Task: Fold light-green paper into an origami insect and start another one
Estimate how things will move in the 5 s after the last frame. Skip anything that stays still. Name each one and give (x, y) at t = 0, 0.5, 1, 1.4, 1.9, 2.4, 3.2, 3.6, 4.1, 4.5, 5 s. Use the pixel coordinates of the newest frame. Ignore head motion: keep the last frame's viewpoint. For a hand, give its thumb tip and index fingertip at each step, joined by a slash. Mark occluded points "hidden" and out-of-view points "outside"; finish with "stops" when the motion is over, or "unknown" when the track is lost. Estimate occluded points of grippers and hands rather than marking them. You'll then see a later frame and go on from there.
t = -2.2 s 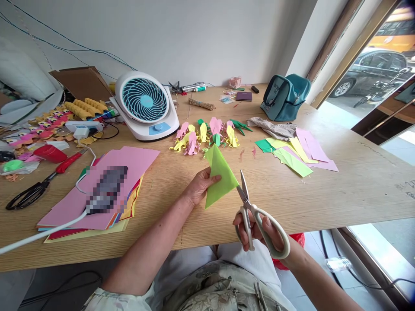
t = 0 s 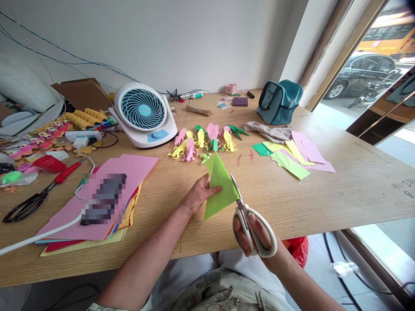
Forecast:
light-green folded paper triangle: (220, 187) (220, 189) (222, 190) (221, 191) (220, 187) (219, 210) (224, 173) (201, 167) (196, 165) (199, 167) (202, 169)
white-handled scissors: (247, 219) (246, 215) (245, 213) (243, 211) (243, 224) (262, 187) (252, 174) (243, 177) (235, 227) (235, 221) (235, 217)
left hand: (225, 189)/(224, 179) (226, 191)/(227, 178) (228, 194)/(228, 182) (228, 193)/(228, 182) (223, 190)/(222, 180) (221, 209)/(233, 198) (223, 192)/(226, 182) (204, 171)/(205, 168) (196, 167)/(198, 162) (199, 170)/(202, 166) (202, 171)/(204, 167)
right hand: (249, 213)/(235, 230) (248, 211)/(234, 226) (246, 207)/(231, 223) (245, 204)/(231, 221) (243, 219)/(231, 236) (252, 202)/(251, 189) (238, 187)/(243, 184) (232, 187)/(230, 187) (236, 223)/(221, 241) (236, 217)/(219, 233) (236, 213)/(221, 227)

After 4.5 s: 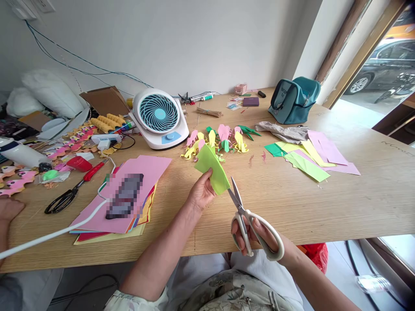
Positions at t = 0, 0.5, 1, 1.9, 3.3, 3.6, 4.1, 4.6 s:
white-handled scissors: (250, 222) (250, 218) (251, 218) (247, 215) (276, 184) (317, 155) (338, 142) (288, 160)
light-green paper offcut: hidden hidden hidden hidden (249, 180) (298, 161) (305, 151) (305, 151)
left hand: (212, 170)/(214, 166) (214, 171)/(216, 168) (213, 171)/(216, 168) (218, 172)/(219, 170) (216, 170)/(212, 169) (218, 171)/(212, 170) (221, 173)/(216, 172) (226, 176)/(221, 180)
right hand: (251, 217)/(233, 233) (251, 214)/(235, 227) (250, 214)/(241, 229) (246, 211)/(236, 226) (262, 194)/(264, 190) (305, 165)/(312, 164) (326, 150)/(335, 152) (289, 163)/(292, 160)

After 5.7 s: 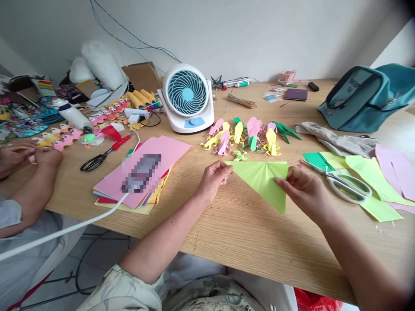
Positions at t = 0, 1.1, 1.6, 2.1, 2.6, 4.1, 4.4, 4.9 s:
light-green folded paper triangle: (265, 179) (250, 175) (256, 170) (258, 167) (253, 161) (267, 211) (263, 210) (206, 154)
left hand: (234, 167)/(226, 172) (255, 191)/(250, 181) (238, 173)/(230, 166) (229, 164)/(223, 161) (224, 160)/(217, 158) (232, 167)/(236, 165) (252, 185)/(256, 184) (202, 146)/(206, 146)
right hand: (273, 180)/(277, 182) (250, 197)/(258, 203) (259, 190)/(263, 196) (266, 187)/(270, 191) (274, 181)/(275, 188) (283, 181)/(282, 188) (280, 178)/(272, 180) (229, 193)/(225, 176)

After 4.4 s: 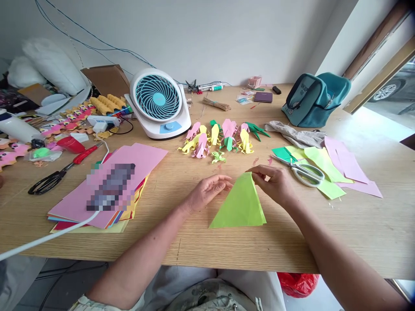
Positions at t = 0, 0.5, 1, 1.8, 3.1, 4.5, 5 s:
light-green folded paper triangle: (241, 206) (182, 159) (215, 185) (221, 208) (222, 193) (223, 197) (223, 199)
left hand: (228, 184)/(233, 183) (176, 151)/(182, 151) (213, 175)/(215, 176) (222, 191)/(232, 187) (231, 206)/(232, 200) (228, 211)/(233, 196) (228, 208)/(231, 207)
right hand: (253, 174)/(247, 177) (209, 195)/(204, 179) (263, 179)/(261, 178) (236, 200)/(227, 199) (241, 199)/(234, 198) (252, 202)/(244, 201) (248, 201)/(244, 203)

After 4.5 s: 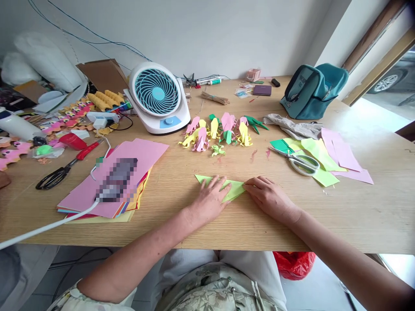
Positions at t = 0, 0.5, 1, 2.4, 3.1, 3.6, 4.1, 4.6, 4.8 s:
left hand: (228, 201)/(233, 187) (227, 197)/(230, 196) (222, 185)/(220, 193) (215, 182)/(214, 184) stops
right hand: (250, 191)/(243, 191) (247, 190)/(243, 192) (252, 188)/(249, 191) (260, 188)/(259, 191) (258, 205)/(250, 191) (256, 204)/(248, 186) (254, 206)/(247, 191) stops

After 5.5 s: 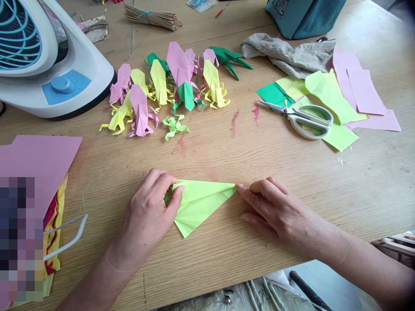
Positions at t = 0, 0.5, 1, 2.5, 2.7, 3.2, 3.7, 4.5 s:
light-green folded paper triangle: (198, 201) (197, 201) (195, 201) (194, 194) stops
left hand: (178, 187)/(177, 191) (178, 185)/(175, 192) (177, 186)/(172, 194) (203, 221)/(219, 189) (203, 220)/(217, 187) (208, 220)/(217, 188) (219, 221)/(220, 189) (233, 234)/(224, 189)

